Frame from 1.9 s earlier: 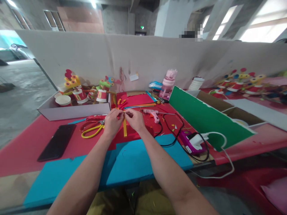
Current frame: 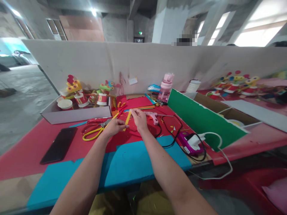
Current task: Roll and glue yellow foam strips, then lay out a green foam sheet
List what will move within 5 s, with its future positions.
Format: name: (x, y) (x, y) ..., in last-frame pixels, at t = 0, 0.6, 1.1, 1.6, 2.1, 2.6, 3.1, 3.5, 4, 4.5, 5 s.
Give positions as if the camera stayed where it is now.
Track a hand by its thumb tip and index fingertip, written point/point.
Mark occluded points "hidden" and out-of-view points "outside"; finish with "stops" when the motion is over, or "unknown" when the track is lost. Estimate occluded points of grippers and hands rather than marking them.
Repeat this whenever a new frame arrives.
joined yellow and red foam strips: (128, 119) (103, 108) (114, 108) (119, 108) (120, 108) (120, 107) (115, 108) (117, 107) (121, 108) stops
left hand: (129, 127)/(124, 130) (110, 110)/(111, 112) (119, 113)/(120, 114) (118, 112)/(120, 115) (123, 116)/(122, 117) (123, 115)/(121, 118) (118, 114)/(117, 118) (120, 114)/(119, 117) (124, 116)/(122, 118) (123, 117)/(122, 119) (124, 119)/(123, 119)
right hand: (132, 109)/(130, 114) (127, 112)/(127, 117) (119, 118)/(120, 119) (122, 116)/(124, 117) (123, 115)/(124, 118) (123, 116)/(124, 117) (136, 108)/(136, 112) (124, 115)/(125, 115) stops

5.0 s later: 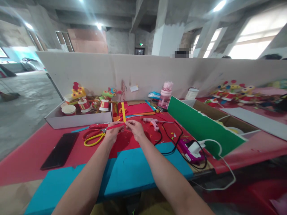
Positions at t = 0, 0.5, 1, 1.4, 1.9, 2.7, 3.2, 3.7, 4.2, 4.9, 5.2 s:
joined yellow and red foam strips: (124, 115) (126, 115) (130, 115) (131, 118) (131, 120) (129, 120) (132, 120) (128, 121) (119, 123) (118, 121) (118, 121)
left hand: (126, 125)/(124, 125) (125, 122)/(123, 123) (120, 119)/(119, 124) (125, 122)/(123, 124) (124, 121)/(121, 124) (124, 122)/(122, 124) (125, 123)/(124, 124) stops
right hand: (126, 122)/(126, 122) (125, 122)/(125, 123) (127, 121)/(128, 123) (125, 123)/(126, 123) (124, 124)/(126, 124) (134, 116)/(135, 120) (126, 122)/(128, 123) stops

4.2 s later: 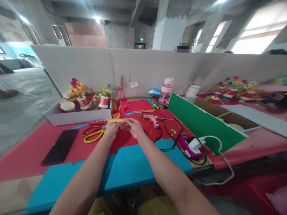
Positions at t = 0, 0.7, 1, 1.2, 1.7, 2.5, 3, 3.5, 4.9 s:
joined yellow and red foam strips: (118, 120) (118, 117) (118, 117) (118, 117) (119, 117) (121, 113) (120, 112) (121, 112) (122, 113)
right hand: (125, 119)/(125, 120) (125, 118)/(126, 120) (125, 118)/(125, 121) (125, 119)/(126, 121) (124, 120)/(127, 121) (124, 119)/(127, 120) (132, 114)/(134, 117) (132, 116)/(133, 118) (125, 119)/(125, 120)

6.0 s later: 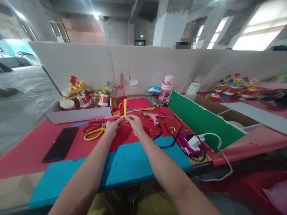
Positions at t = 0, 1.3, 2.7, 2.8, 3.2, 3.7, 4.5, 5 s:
joined yellow and red foam strips: (125, 110) (128, 111) (128, 112) (128, 112) (130, 114) (132, 116) (130, 115) (125, 115)

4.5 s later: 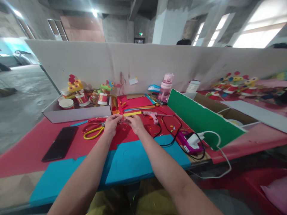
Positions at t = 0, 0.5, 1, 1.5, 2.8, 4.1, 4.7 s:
joined yellow and red foam strips: (129, 114) (124, 114) (119, 118) (118, 117) (123, 113) (118, 109) (122, 110)
left hand: (124, 116)/(122, 117) (124, 117)/(122, 118) (125, 118)/(123, 118) (125, 116)/(123, 118) (112, 111)/(113, 113) (121, 115)/(119, 118) (126, 117)/(125, 120)
right hand: (124, 116)/(126, 116) (124, 116)/(126, 117) (124, 116)/(126, 116) (126, 114)/(126, 115) (128, 114)/(130, 117) (137, 109)/(136, 113) (125, 114)/(125, 119)

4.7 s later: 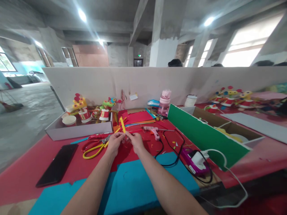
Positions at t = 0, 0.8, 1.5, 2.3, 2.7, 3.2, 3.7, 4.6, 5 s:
joined yellow and red foam strips: (123, 127) (123, 126) (124, 127) (132, 137) (133, 137) (132, 137) (128, 132) stops
left hand: (127, 134)/(126, 137) (127, 132)/(126, 135) (126, 133)/(125, 136) (131, 143)/(129, 143) (131, 144)/(130, 144) (132, 142)/(130, 144) (125, 134)/(125, 135) stops
right hand: (126, 131)/(126, 136) (127, 130)/(127, 134) (126, 131)/(125, 133) (134, 129)/(134, 131) (135, 126)/(135, 132) (133, 126)/(132, 129) (127, 130)/(128, 134) (125, 132)/(126, 134) (125, 132)/(126, 134)

